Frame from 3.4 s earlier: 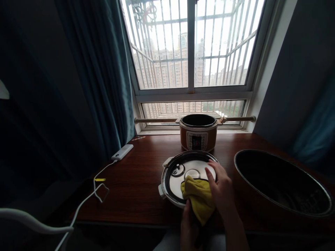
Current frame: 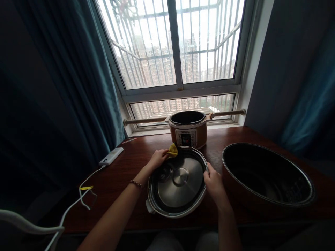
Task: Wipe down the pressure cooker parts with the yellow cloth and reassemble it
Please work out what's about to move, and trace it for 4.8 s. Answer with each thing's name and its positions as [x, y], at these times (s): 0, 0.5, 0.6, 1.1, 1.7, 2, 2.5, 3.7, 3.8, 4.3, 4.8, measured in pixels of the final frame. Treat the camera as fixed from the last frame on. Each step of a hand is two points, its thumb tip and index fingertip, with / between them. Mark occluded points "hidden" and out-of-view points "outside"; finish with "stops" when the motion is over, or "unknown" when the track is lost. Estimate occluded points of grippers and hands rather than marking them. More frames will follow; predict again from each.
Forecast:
yellow cloth: [174, 159] [182, 150] [179, 150] [163, 153] [172, 168] [182, 188] [176, 158] [167, 185] [166, 187] [166, 167] [176, 167]

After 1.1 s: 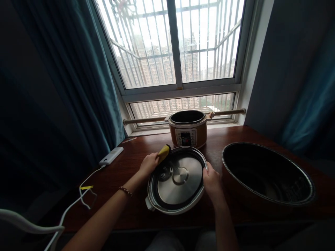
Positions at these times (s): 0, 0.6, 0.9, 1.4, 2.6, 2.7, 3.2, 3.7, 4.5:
yellow cloth: [163, 153] [172, 168] [182, 187] [176, 157] [167, 184] [166, 187] [166, 167] [176, 166] [193, 166]
left hand: [160, 157]/[162, 156] [172, 178]/[175, 172] [172, 198]/[180, 198] [168, 161]/[173, 161] unknown

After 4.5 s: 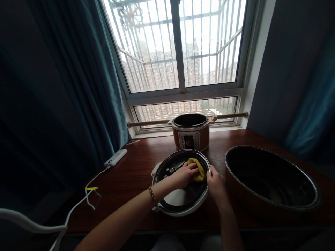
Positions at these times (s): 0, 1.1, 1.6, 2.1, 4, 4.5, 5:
yellow cloth: [196, 169] [167, 170] [173, 194] [165, 192] [173, 195] [194, 166] [180, 152]
left hand: [193, 178]/[203, 172] [163, 179]/[168, 178] [171, 202]/[172, 211] [154, 198]/[160, 200] [156, 186]/[154, 194] stops
right hand: [209, 171]/[204, 168] [208, 170]/[204, 166] [207, 170]/[204, 165] [208, 170]/[204, 167] [180, 192]/[174, 191] [195, 168]/[196, 170] [173, 155]/[171, 154]

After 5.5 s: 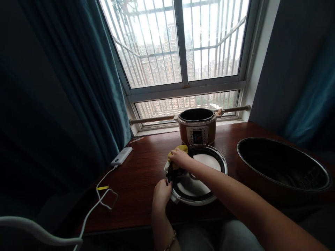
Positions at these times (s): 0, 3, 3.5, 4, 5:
pressure cooker lid: [197, 174] [200, 174] [191, 175] [187, 174] [193, 178]
yellow cloth: [178, 153] hidden [216, 172] [212, 168] [202, 157]
left hand: [171, 182]/[171, 185] [225, 176]/[227, 182] [207, 169]/[210, 176] [198, 172]/[199, 176] [177, 187]/[172, 199]

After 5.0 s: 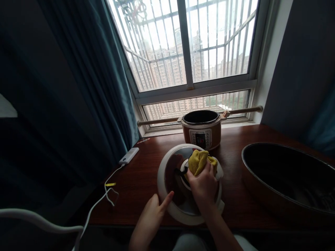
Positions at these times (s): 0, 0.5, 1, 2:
pressure cooker lid: [189, 183] [163, 187] [161, 188] [161, 189]
yellow cloth: [200, 162] [169, 162] [162, 166] [178, 164]
left hand: [172, 191]/[167, 203] [149, 196]/[147, 218] unknown
right hand: [190, 168]/[204, 160] [163, 172]/[170, 161] [153, 175]/[160, 163] [175, 172]/[174, 158]

